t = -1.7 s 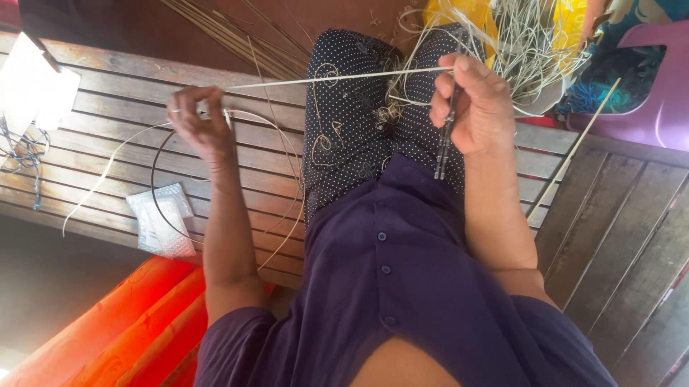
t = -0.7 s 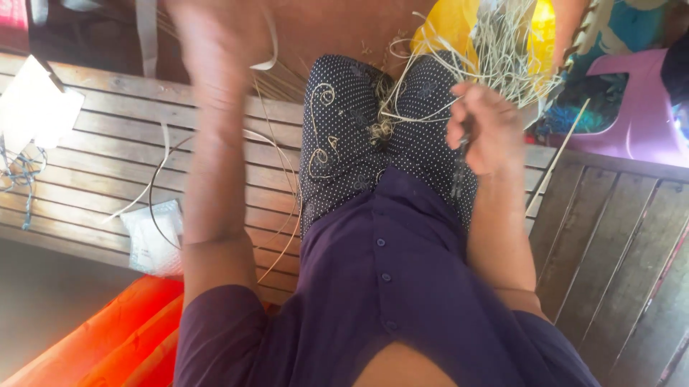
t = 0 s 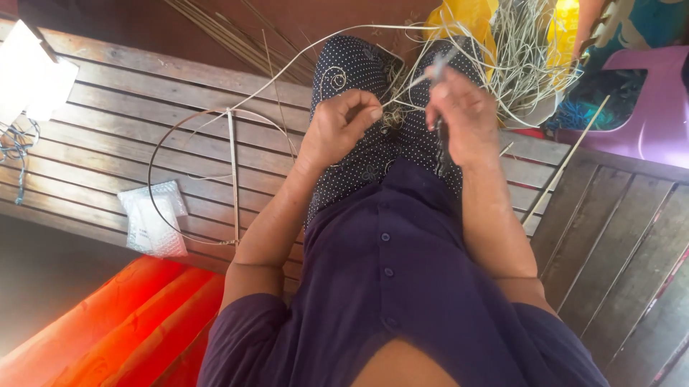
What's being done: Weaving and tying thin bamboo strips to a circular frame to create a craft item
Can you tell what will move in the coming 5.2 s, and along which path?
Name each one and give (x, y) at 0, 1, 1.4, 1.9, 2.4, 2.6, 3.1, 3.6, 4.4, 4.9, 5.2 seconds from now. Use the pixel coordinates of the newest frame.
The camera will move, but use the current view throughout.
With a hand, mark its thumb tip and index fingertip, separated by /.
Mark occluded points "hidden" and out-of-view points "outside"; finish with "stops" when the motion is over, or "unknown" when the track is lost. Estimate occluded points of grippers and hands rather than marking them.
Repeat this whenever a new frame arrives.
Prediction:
small dark-handled knife: (441, 124) (474, 139) (404, 130) (423, 146) (427, 124) (397, 114) (438, 139) (402, 117) (426, 151) (506, 153) (428, 117)
thin pale flexible binding strip: (361, 27) (399, 113) (415, 67) (381, 128) (370, 109) (409, 102) (382, 126) (411, 113) (378, 131) (361, 95) (375, 105)
left hand: (379, 111)/(379, 111) (256, 132)/(253, 135) (375, 124)/(374, 102) (348, 140)/(347, 139) (313, 110)/(287, 73) (397, 134)/(389, 127) (336, 139)/(332, 137) (393, 141)/(389, 119) (355, 131)/(351, 129) (343, 97)/(343, 98) (366, 111)/(365, 107)
right hand: (436, 87)/(428, 76) (487, 97)/(468, 89) (392, 113)/(389, 101) (410, 116)/(407, 106) (412, 104)/(415, 96) (387, 121)/(394, 108) (428, 113)/(426, 104) (394, 122)/(401, 110) (409, 126)/(412, 115) (554, 106)/(552, 101) (410, 115)/(416, 98)

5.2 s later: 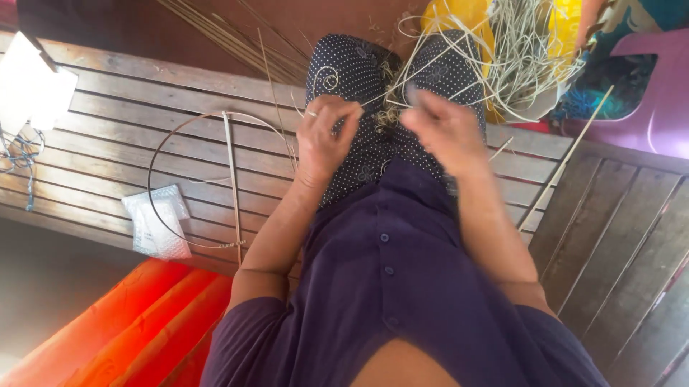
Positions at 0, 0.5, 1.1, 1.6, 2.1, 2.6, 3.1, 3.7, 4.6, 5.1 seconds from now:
small dark-handled knife: (422, 113) (391, 110) (438, 137) (414, 134) (403, 145) (406, 144) (400, 132) (404, 144) (407, 136) (403, 143)
thin pale flexible binding strip: (368, 102) (394, 108) (368, 120) (321, 118) (315, 110) (377, 127) stops
left hand: (358, 108)/(357, 105) (378, 127)/(376, 122) (332, 124)/(330, 123) (382, 130)/(388, 128) (382, 131)/(385, 132) (383, 124)/(385, 125) (388, 125)/(390, 127) (387, 131)/(390, 135) (396, 133)/(398, 135) (394, 137)/(394, 142)
right hand: (403, 112)/(410, 94) (383, 114)/(382, 95) (423, 112)/(421, 100) (406, 123)/(403, 109) (401, 148)/(391, 134) (406, 149)/(392, 138) (404, 138)/(394, 129) (402, 144)/(392, 142) (410, 143)/(403, 142) (404, 147)/(398, 151)

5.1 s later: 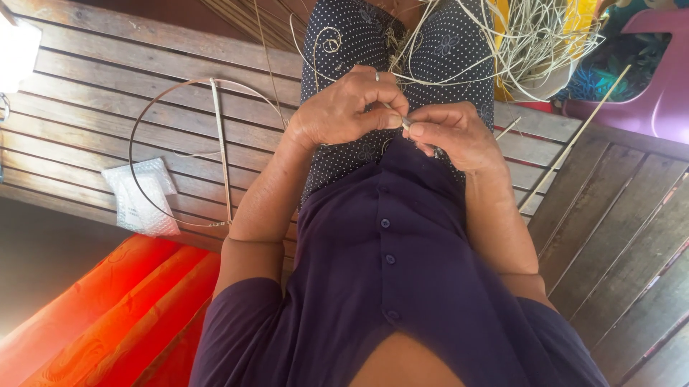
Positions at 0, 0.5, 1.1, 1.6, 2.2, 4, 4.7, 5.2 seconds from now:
small dark-handled knife: (409, 125) (417, 129) (414, 122) (408, 128) (506, 219) hidden hidden hidden
thin pale flexible binding strip: (388, 108) (337, 75) (386, 108) (383, 105) (342, 25) hidden hidden hidden
left hand: (403, 118)/(401, 124) (414, 126)/(414, 126) (411, 124)/(408, 124) (400, 112)/(393, 114) (360, 21)/(363, 16) (115, 199)/(103, 195) (223, 153)/(218, 153) (210, 151)/(209, 139)
right hand: (410, 130)/(404, 133) (418, 133)/(412, 136) (419, 125)/(406, 123) (414, 141)/(405, 138) (521, 165)/(526, 159) unknown

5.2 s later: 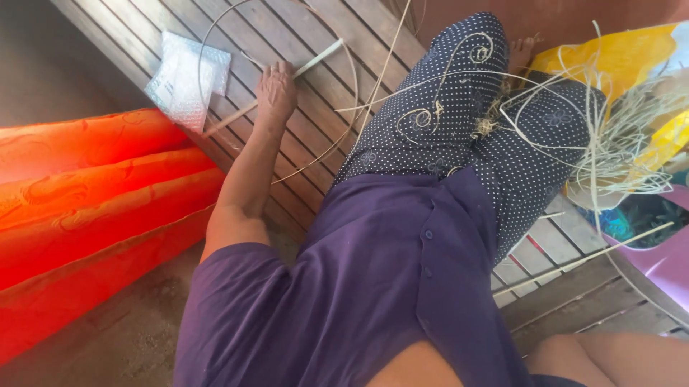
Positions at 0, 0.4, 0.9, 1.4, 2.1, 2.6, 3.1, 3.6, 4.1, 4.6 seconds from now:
circular bamboo frame: (282, 84) (298, 31) (411, 36) (543, 63) (541, 103) (551, 102) (517, 95) (509, 85) (510, 86) (509, 96)
thin pale flexible binding strip: hidden (579, 224) (552, 210) (565, 225) outside outside outside (516, 113) (465, 120) (461, 124)
left hand: (284, 82)/(290, 72) (288, 37)/(310, 26) (433, 64)/(440, 55) (525, 74)/(539, 63) (519, 109)/(521, 107) (521, 116)/(531, 121) (514, 101)/(525, 102) (512, 81)/(525, 79) (517, 84)/(527, 82) (505, 101)/(511, 91)

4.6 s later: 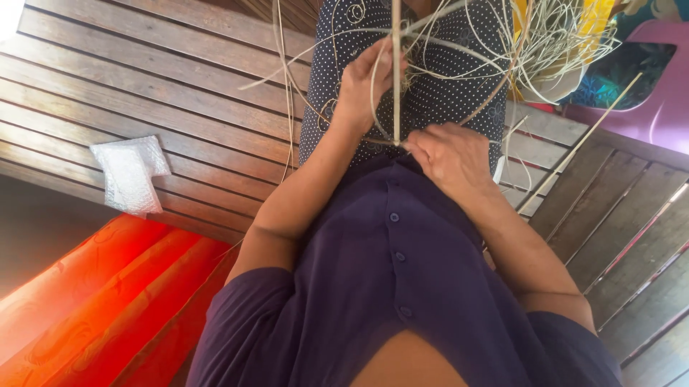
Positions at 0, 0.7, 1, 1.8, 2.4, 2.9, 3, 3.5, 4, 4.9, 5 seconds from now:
circular bamboo frame: (396, 52) (410, 76) (408, 78) (409, 71) (385, 33) (322, 22) (303, 30) (149, 85) (116, 149) (142, 121) (138, 122)
thin pale flexible binding strip: (374, 97) (364, 102) (362, 104) (382, 110) (366, 98) (360, 118) (356, 124) (401, 144) stops
long tan bamboo strip: (291, 151) (291, 151) (291, 151) (291, 151) (291, 151) (291, 151) (291, 151) (291, 151) (291, 151) (241, 166) (224, 165)
left hand: (394, 58)/(400, 43) (393, 157)/(386, 152) (393, 159)/(385, 154) (394, 107)/(386, 84) (386, 55)/(380, 20) (318, 30)/(321, 11) (299, 23)/(299, 6) (134, 85)/(124, 65) (97, 141)/(88, 130) (141, 116)/(133, 105) (127, 116)/(123, 103)
right hand: (402, 142)/(416, 147) (403, 157)/(405, 160) (401, 158)/(402, 160) (410, 145)/(401, 151) (383, 152)/(384, 142) (417, 166)/(419, 176) (417, 163)/(417, 170) (316, 87)/(327, 101) (284, 127)/(290, 141) (265, 144)/(269, 149) (255, 140)/(258, 150)

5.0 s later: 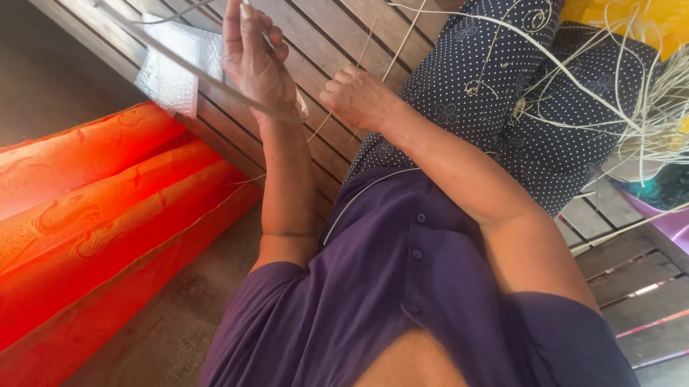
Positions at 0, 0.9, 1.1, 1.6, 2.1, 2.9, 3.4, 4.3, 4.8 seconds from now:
circular bamboo frame: (250, 24) outside outside (557, 20) (557, 37) (542, 32) (540, 30) (514, 22) (512, 22)
long tan bamboo strip: (331, 113) (548, 159) (542, 161) (562, 160) (584, 133) (569, 134) stops
left hand: (245, 12)/outside outside outside (557, 30)/(571, 7) (557, 47)/(569, 23) (540, 38)/(556, 15) (539, 38)/(558, 14) (514, 18)/(528, 5) (511, 21)/(525, 7)
right hand: (341, 92)/(339, 104) (579, 211)/(586, 205) (568, 213)/(569, 209) (543, 177)/(533, 166) (545, 127)/(544, 125) (529, 130)/(529, 135) (525, 125)/(524, 128) (522, 134)/(523, 131) (524, 129)/(520, 131)

